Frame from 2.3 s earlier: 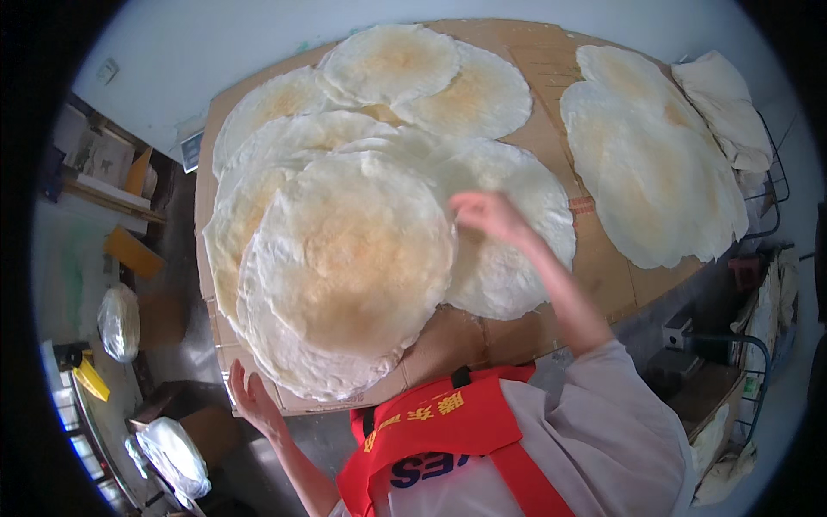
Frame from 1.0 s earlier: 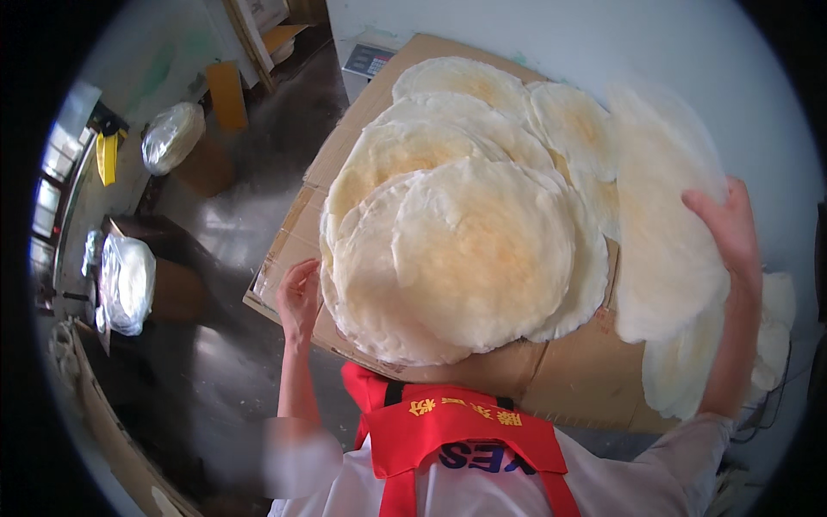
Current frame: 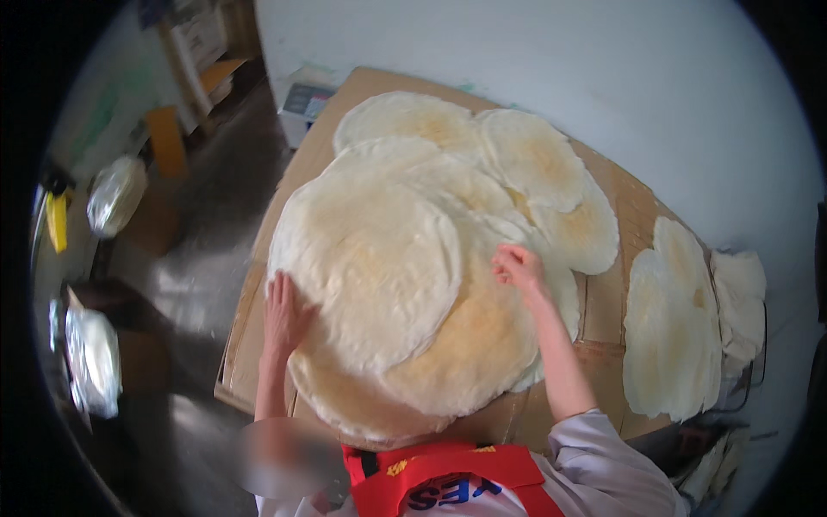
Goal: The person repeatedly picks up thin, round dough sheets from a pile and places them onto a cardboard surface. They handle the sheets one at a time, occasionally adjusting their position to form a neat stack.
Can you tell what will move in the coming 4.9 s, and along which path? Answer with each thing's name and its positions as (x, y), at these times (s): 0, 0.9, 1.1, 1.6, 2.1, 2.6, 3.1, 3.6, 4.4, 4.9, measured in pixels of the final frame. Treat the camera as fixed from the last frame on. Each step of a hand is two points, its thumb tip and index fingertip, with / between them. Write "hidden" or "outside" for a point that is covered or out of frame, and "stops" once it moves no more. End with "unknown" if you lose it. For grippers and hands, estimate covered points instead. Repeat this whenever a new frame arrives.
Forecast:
thin round golden-centred dough sheet: (532, 158) (536, 164) (544, 164) (471, 81) (323, 73) (362, 251) (362, 251) (362, 251) hidden hidden
thin round golden-centred dough sheet: (579, 226) (579, 226) (579, 226) (579, 226) (579, 226) (509, 243) (595, 145) (391, 177) (382, 264) (382, 264)
thin round orange-spotted dough sheet: hidden hidden hidden hidden hidden hidden (580, 201) (580, 201) (532, 197) (582, 164)
left hand: (306, 305)/(286, 276) (272, 311)/(257, 292) (273, 311)/(259, 291) (269, 308)/(257, 290) (271, 305)/(259, 288) stops
right hand: (499, 255)/(499, 250) (501, 164)/(506, 154) (528, 151)/(527, 152) (565, 37)/(554, 35) (494, 44)/(472, 32) (527, 311)/(530, 283) (654, 127)/(657, 129) (501, 263)/(484, 243) (572, 212)/(568, 218) (617, 131)/(624, 129)

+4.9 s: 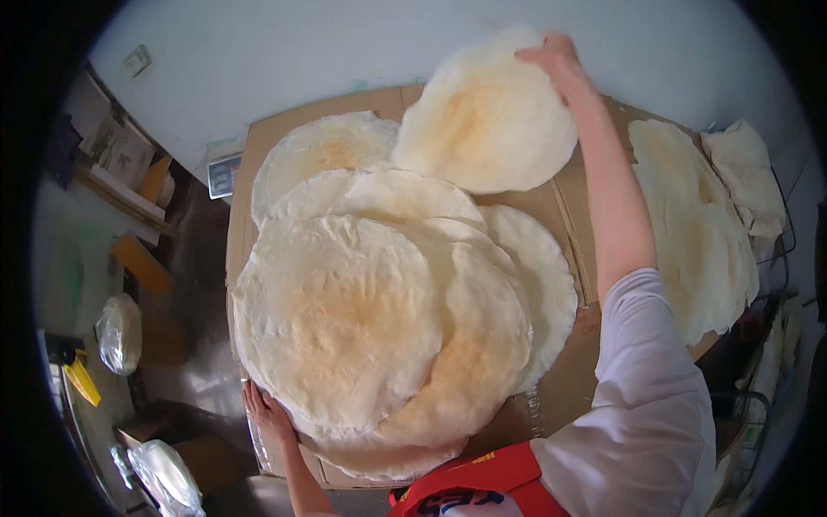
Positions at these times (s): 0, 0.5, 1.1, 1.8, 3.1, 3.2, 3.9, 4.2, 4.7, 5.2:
thin round orange-spotted dough sheet: (488, 116) (278, 109) (308, 299) (308, 299) (308, 299) (308, 299) (308, 299) (308, 299) (308, 299) hidden
thin round yellowish dough sheet: (323, 151) (323, 151) (323, 151) (262, 159) (401, 404) (396, 410) (443, 453) (467, 433) (432, 292) (458, 295)
thin round cream dough sheet: hidden hidden hidden hidden hidden hidden (376, 401) (223, 399) (166, 404) (333, 306)
thin round pale dough sheet: (540, 287) (540, 287) (540, 287) (540, 287) (540, 287) (540, 287) (540, 287) (540, 287) (540, 287) (526, 299)
left hand: (264, 394)/(251, 382) (266, 393)/(252, 381) (267, 400)/(253, 388) (268, 402)/(255, 389) (355, 444)/(355, 426) (358, 442)/(357, 425) (304, 440)/(307, 431) (155, 475)/(152, 463) (82, 375)/(93, 380) (368, 393)/(360, 338)
right hand: (517, 53)/(526, 46) outside (400, 147)/(412, 153) (350, 96)/(355, 90) (385, 382)/(375, 348) (375, 431)/(363, 393) (531, 238)/(526, 237) (559, 37)/(542, 25) (499, 271)/(507, 257) (555, 285)/(574, 273)

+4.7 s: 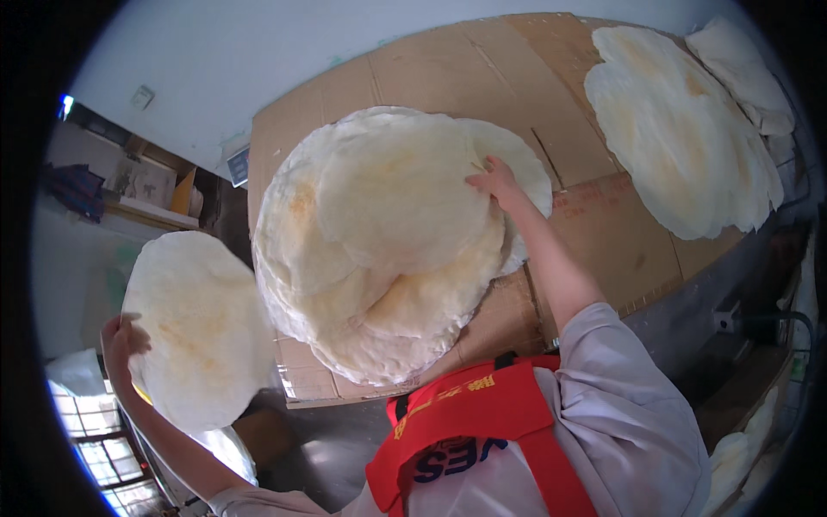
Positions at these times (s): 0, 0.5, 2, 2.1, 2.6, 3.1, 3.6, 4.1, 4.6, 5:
thin round yellowish dough sheet: (401, 191) (428, 193) hidden hidden hidden hidden hidden hidden hidden hidden
thin round cream dough sheet: (196, 330) (320, 215) hidden hidden hidden hidden hidden hidden hidden hidden
thin round pale dough sheet: (517, 181) (508, 198) (336, 296) (324, 292) (324, 298) (315, 297) stops
left hand: (125, 312)/(135, 317) (360, 291)/(345, 240) (283, 287)/(297, 295) (269, 324)/(280, 327) (292, 296)/(260, 289) (478, 328)/(466, 299) (663, 384)/(668, 369) (736, 310)/(737, 303) (700, 278)/(696, 266) (424, 329)/(399, 326)
right hand: (473, 174)/(483, 163) (536, 182)/(557, 170) (293, 140)/(259, 123) (313, 138)/(287, 120) (520, 257)/(515, 250) (644, 328)/(642, 317) (698, 382)/(697, 373) (743, 348)/(741, 342) (713, 332)/(707, 327) (661, 351)/(652, 350)

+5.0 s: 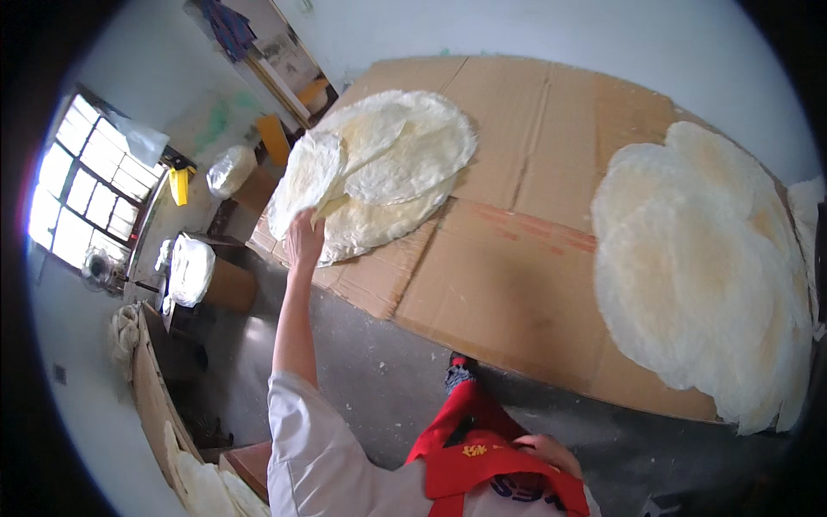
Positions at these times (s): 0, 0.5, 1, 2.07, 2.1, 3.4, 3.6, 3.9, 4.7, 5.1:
thin round pale dough sheet: (308, 178) (314, 177) (306, 191) (304, 65) (321, 88) (637, 209) (637, 209) (637, 209) hidden hidden
left hand: (325, 221)/(315, 209) (316, 195)/(314, 191) (264, 174)/(265, 173) (246, 104)/(255, 89) (260, 126)/(273, 108) (705, 394)/(727, 377) (745, 387)/(765, 366) (775, 408)/(790, 397) unknown
right hand: (518, 450)/(513, 443) (412, 295)/(409, 290) (331, 214)/(327, 187) (374, 201)/(374, 183) (391, 206)/(392, 188) outside outside outside unknown

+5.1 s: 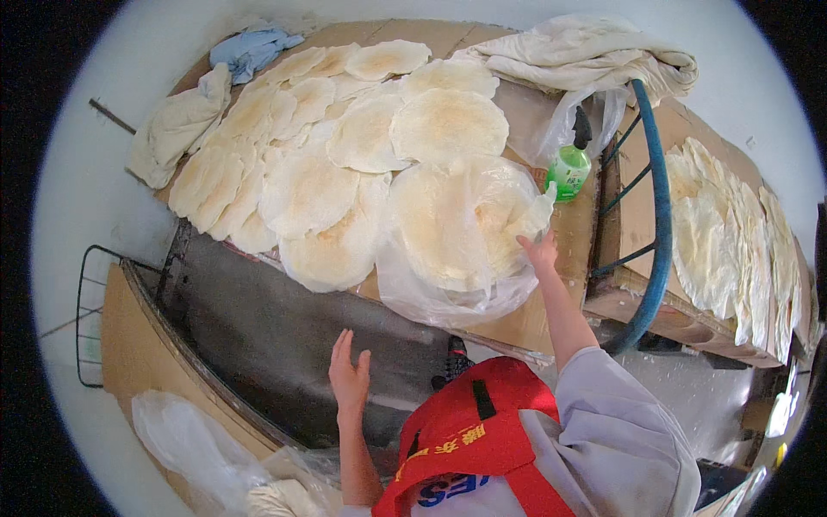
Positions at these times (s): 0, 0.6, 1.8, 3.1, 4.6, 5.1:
clear plastic bag of dough sheets: (463, 235) (520, 279) stops
green spray bottle: (569, 168) (569, 168) (577, 142) (450, 86) stops
thin round cream dough sheet: (308, 191) (308, 191) (308, 191) (309, 190) (332, 204) (364, 153)
left hand: (363, 353)/(349, 332) (352, 262)/(353, 245) (332, 248)/(335, 241) (281, 229)/(285, 234) (303, 231)/(309, 223) (298, 241)/(304, 237)
right hand: (520, 238)/(545, 230) (582, 298)/(590, 295) (567, 166)/(599, 158) (321, 228)/(330, 210) (303, 233)/(313, 221) (401, 158)/(413, 167)

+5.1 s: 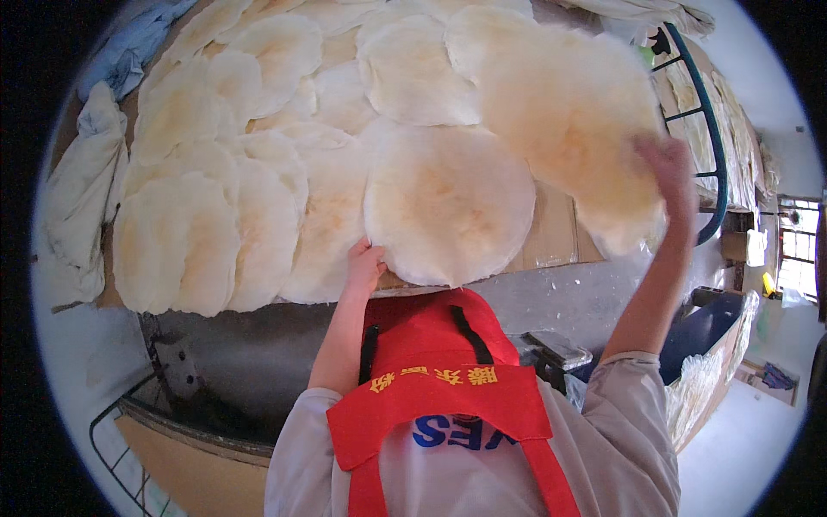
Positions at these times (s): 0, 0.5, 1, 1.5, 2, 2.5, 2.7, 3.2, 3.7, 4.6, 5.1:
thin round cream dough sheet: (575, 129) (463, 193) (447, 182) (454, 190) (465, 186) (560, 183) (599, 186) (677, 116) (437, 205) (425, 131) (475, 139)
thin round golden-centred dough sheet: (450, 204) (397, 207) (418, 252) (413, 238) (411, 223) (432, 192) (441, 190) (441, 193) hidden hidden hidden
thin round pale dough sheet: (491, 39) (491, 39) (491, 39) (491, 39) (491, 39) (491, 39) (491, 39) (491, 39) (491, 39) (517, 26) (526, 41)
left hand: (382, 249)/(385, 239) (399, 232)/(404, 225) (394, 242)/(378, 214) (409, 231)/(410, 221) (384, 206)/(383, 204) (376, 212)/(375, 210) (378, 211)/(377, 210) (380, 212)/(385, 209) (369, 235)/(366, 224) (377, 131)/(351, 111) (425, 158)/(411, 146)
right hand: (630, 144)/(630, 148) (449, 231)/(447, 223) (435, 244)/(430, 228) (451, 218)/(453, 208) (477, 205)/(476, 198) (626, 203)/(623, 196) (674, 209)/(671, 202) (667, 157)/(665, 147) (456, 257)/(448, 232) (560, 33)/(558, 33) (516, 76)/(511, 64)

